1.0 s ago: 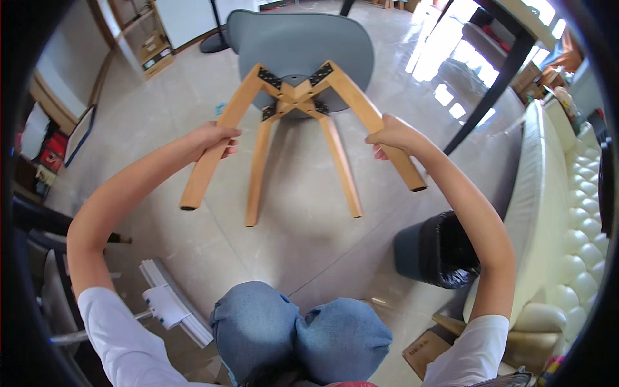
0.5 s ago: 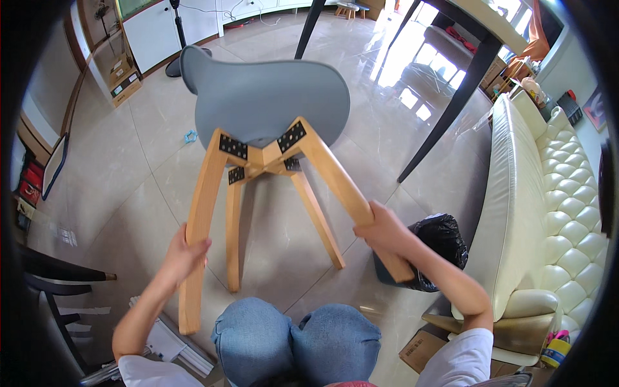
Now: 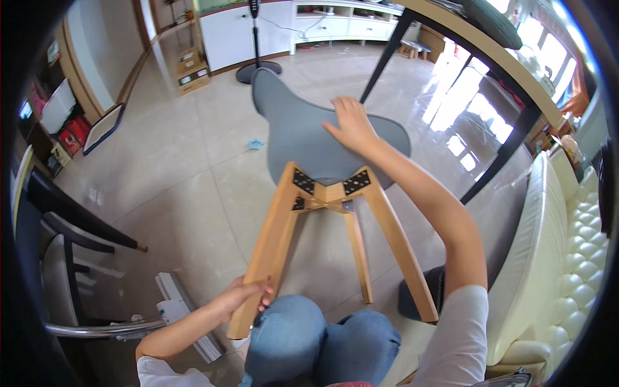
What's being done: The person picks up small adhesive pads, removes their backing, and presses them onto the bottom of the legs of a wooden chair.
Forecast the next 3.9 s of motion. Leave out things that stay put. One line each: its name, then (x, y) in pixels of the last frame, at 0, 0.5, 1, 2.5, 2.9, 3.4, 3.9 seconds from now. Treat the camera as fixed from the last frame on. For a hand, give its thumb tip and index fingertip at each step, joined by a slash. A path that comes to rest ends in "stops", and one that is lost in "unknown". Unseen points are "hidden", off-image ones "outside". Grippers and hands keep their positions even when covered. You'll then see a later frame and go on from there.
gray chair with wooden legs: (324, 169) (292, 109) (178, 22) hidden hidden hidden hidden
left hand: (267, 288)/(269, 281) (288, 298)/(281, 299) (291, 362)/(269, 352) outside/(204, 41) unknown
right hand: (327, 124)/(335, 103) (297, 105)/(310, 113) (293, 133)/(314, 150) outside (487, 351)/(488, 319) (386, 350)/(376, 327) (451, 293)/(436, 267)

